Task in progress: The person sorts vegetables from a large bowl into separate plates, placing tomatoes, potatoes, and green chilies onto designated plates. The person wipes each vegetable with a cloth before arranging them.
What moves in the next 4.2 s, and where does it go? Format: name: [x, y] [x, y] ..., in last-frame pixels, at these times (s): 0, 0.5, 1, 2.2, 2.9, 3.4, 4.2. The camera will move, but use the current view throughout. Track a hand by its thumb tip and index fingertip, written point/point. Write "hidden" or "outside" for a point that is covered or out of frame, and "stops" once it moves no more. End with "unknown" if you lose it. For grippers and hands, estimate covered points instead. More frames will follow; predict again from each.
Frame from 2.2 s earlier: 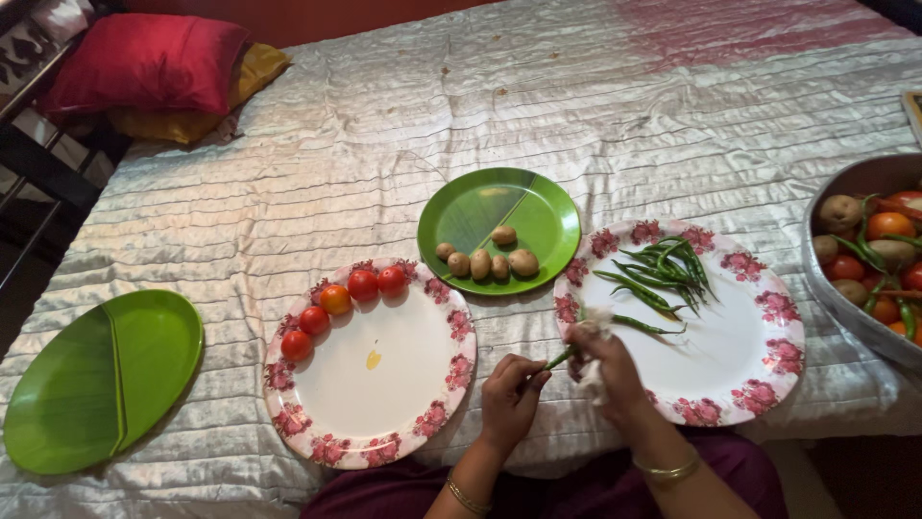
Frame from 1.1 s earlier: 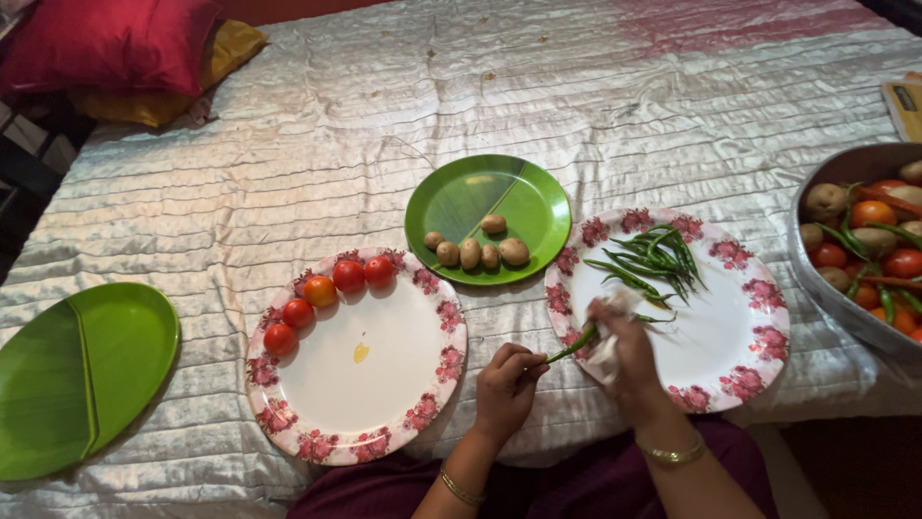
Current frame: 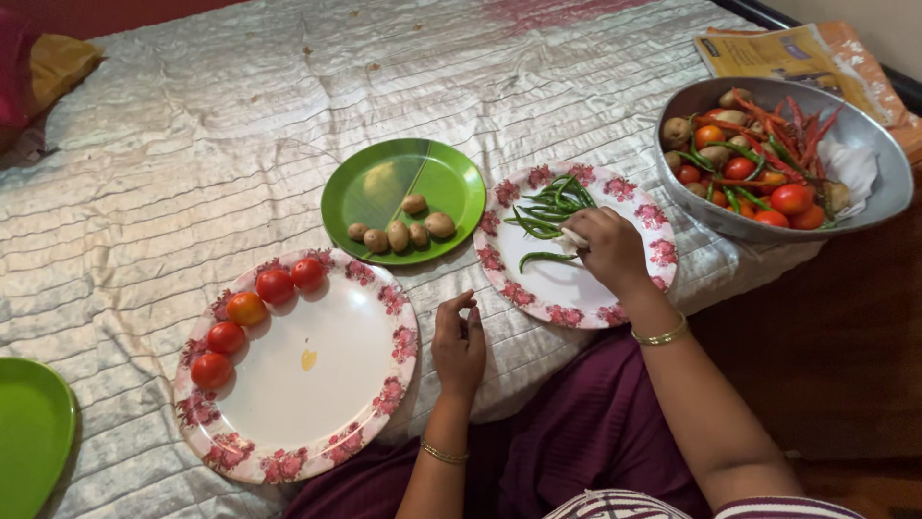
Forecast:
white wiping cloth: [575, 238] [561, 246] [754, 159] [472, 305] [475, 312] [463, 335] [457, 322]
green chili: [543, 231] [525, 240] stops
red tomato: hidden hidden hidden [447, 322] [453, 338] [444, 341] [436, 325]
left hand: [475, 311]/[471, 293] [472, 309]/[466, 291] [470, 311]/[466, 292] [434, 334]/[437, 314] [462, 349]/[442, 338] [428, 349]/[433, 345] [432, 336]/[430, 316]
right hand: [574, 240]/[565, 229] [563, 249]/[561, 234] [755, 173]/[772, 161] [460, 319]/[451, 302] [462, 303]/[455, 333] [429, 363]/[439, 311] [432, 344]/[434, 309]

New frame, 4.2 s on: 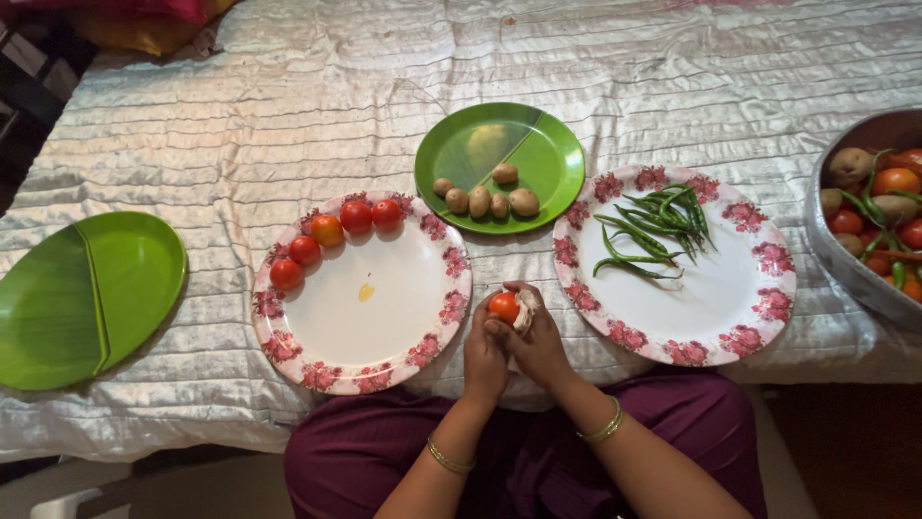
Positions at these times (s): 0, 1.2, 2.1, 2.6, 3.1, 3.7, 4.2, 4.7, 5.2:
red tomato: [503, 307] [514, 314] [508, 320] [508, 314] [508, 321] [516, 328] [516, 312] [514, 330] [512, 321]
left hand: [496, 316]/[499, 297] [499, 320]/[504, 301] [528, 331]/[499, 304] [498, 322]/[504, 305] [519, 332]/[502, 311] [496, 323]/[505, 334] [506, 325]/[506, 313] [509, 335]/[506, 311] [504, 326]/[506, 302]
right hand: [493, 324]/[505, 291] [513, 310]/[505, 297] [520, 304]/[516, 300] [503, 321]/[508, 302] [523, 297]/[516, 308] [526, 299]/[511, 315] [509, 318]/[511, 296] [529, 294]/[517, 315] [506, 326]/[507, 307]

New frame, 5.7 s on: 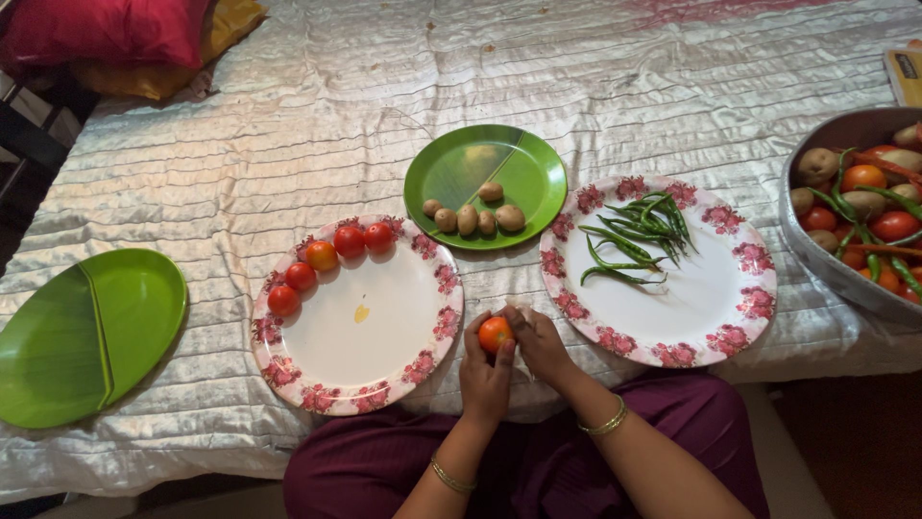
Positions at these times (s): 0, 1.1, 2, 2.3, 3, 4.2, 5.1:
white wiping cloth: [521, 317] [521, 308] [510, 335] [506, 345] [508, 343] [826, 215] [827, 202]
red tomato: [496, 334] [500, 331] [243, 337] [255, 345] [272, 340] [274, 331] [274, 331]
small brown potato: [821, 241] [821, 241] [821, 241] [821, 241] [821, 241] [821, 241] [848, 153]
left hand: [510, 342]/[488, 315] [523, 355]/[496, 328] [272, 340]/[229, 329] [264, 354]/[246, 329] [294, 349]/[260, 328] [505, 345]/[504, 318] [509, 349]/[509, 321]
right hand: [511, 310]/[498, 324] [515, 305]/[507, 321] [494, 326]/[493, 341] [491, 328]/[491, 344] [491, 331]/[492, 345] [816, 213]/[822, 208] [860, 159]/[855, 134]

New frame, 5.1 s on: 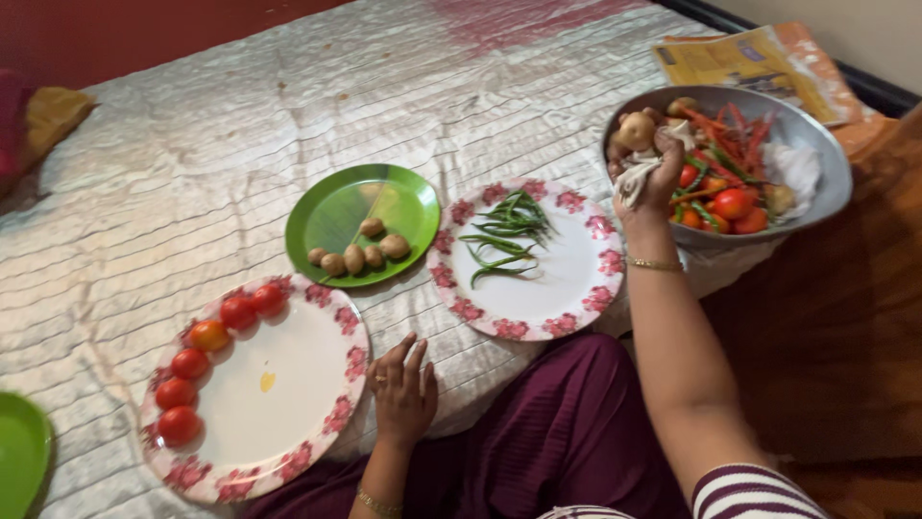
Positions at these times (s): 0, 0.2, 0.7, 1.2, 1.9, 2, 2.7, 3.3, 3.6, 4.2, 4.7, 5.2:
white wiping cloth: [644, 170] [547, 241] [436, 320] [432, 339] [423, 337] [418, 342] [438, 350] [412, 344] [384, 369] [418, 335] [409, 328] [405, 334]
small brown potato: [635, 131] [526, 198] [422, 346] [423, 349] [408, 342] [398, 341] [419, 348] [398, 364] [402, 360] [409, 351] [404, 349] [417, 349]
left hand: [430, 367]/[422, 341] [430, 369]/[421, 341] [436, 376]/[407, 334] [433, 369]/[411, 348] [412, 358]/[400, 340] [402, 354]/[397, 344] [429, 359]/[409, 364] [382, 359]/[397, 351] [368, 363]/[393, 350] [420, 366]/[405, 339] [405, 360]/[391, 333] [426, 367]/[405, 338]
right hand: [654, 133]/[645, 114] [559, 196]/[538, 177] [416, 319]/[417, 330] [426, 307]/[416, 336] [414, 329]/[403, 321] [401, 359]/[398, 325] [424, 320]/[415, 339] [399, 368]/[400, 314] [388, 409]/[386, 342] [412, 331]/[402, 333] [405, 347]/[406, 323] [420, 322]/[411, 328]

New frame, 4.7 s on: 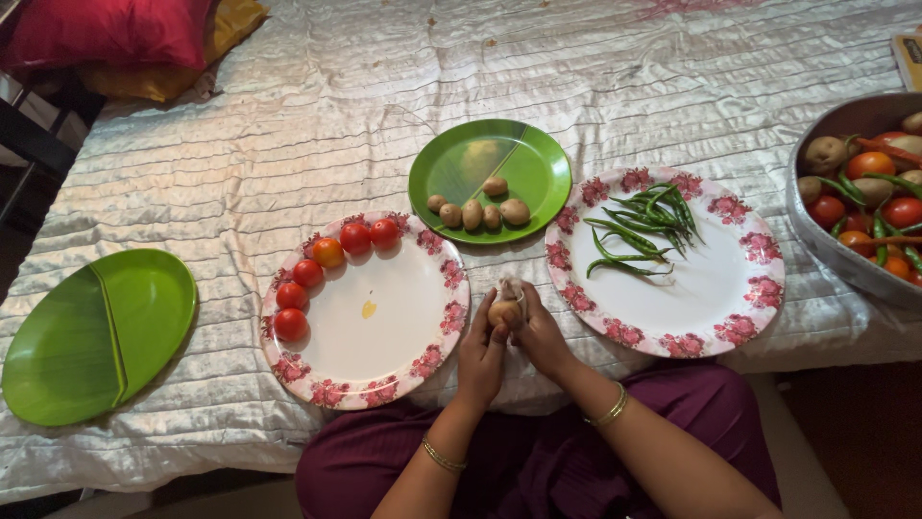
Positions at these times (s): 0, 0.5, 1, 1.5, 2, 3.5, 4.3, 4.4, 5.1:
left hand: [505, 326]/[494, 295] [524, 338]/[508, 304] [496, 320]/[498, 297] [517, 330]/[496, 302] [505, 322]/[499, 295] [496, 317]/[494, 292] stops
right hand: [507, 313]/[508, 290] [525, 293]/[511, 296] [499, 318]/[503, 298] [507, 300]/[498, 310] [519, 289]/[498, 295] [499, 318]/[505, 298] [495, 327]/[500, 302] [501, 315]/[498, 300] [498, 318]/[500, 294]

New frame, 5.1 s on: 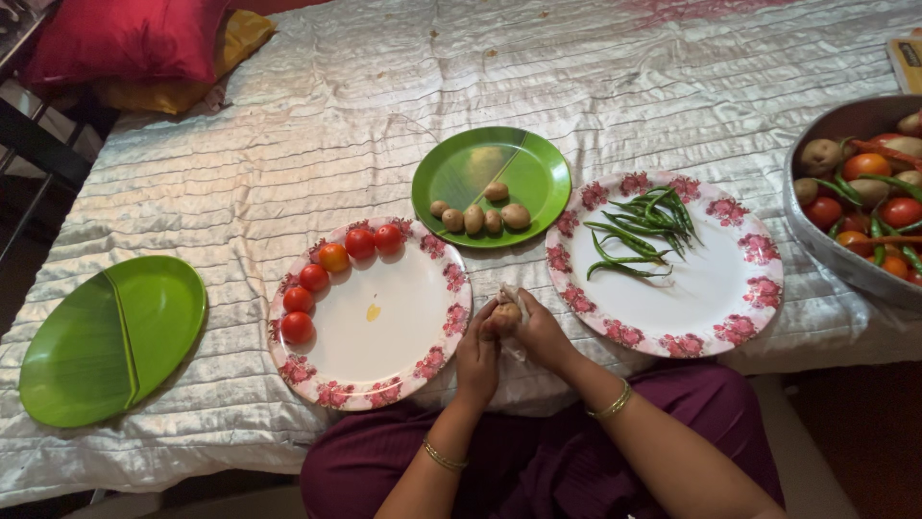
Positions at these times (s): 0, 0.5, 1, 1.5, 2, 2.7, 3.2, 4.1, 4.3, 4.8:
white wiping cloth: [514, 310] [517, 331] [524, 337] [515, 322] [521, 338] [521, 338] [516, 327] [513, 326] [516, 321] hidden
left hand: [492, 321]/[495, 300] [511, 327]/[499, 303] [515, 333]/[501, 303] [494, 323]/[494, 303] [509, 327]/[496, 302] [512, 329]/[500, 302] [497, 323]/[494, 297] [486, 322]/[493, 301] [494, 321]/[498, 301] [525, 338]/[500, 303]
right hand: [498, 320]/[501, 296] [512, 303]/[497, 299] [515, 296]/[499, 301] [500, 320]/[498, 299] [515, 296]/[500, 299] [519, 293]/[502, 298] [498, 321]/[498, 299] [491, 331]/[499, 306] [501, 316]/[496, 305] [518, 306]/[500, 308]

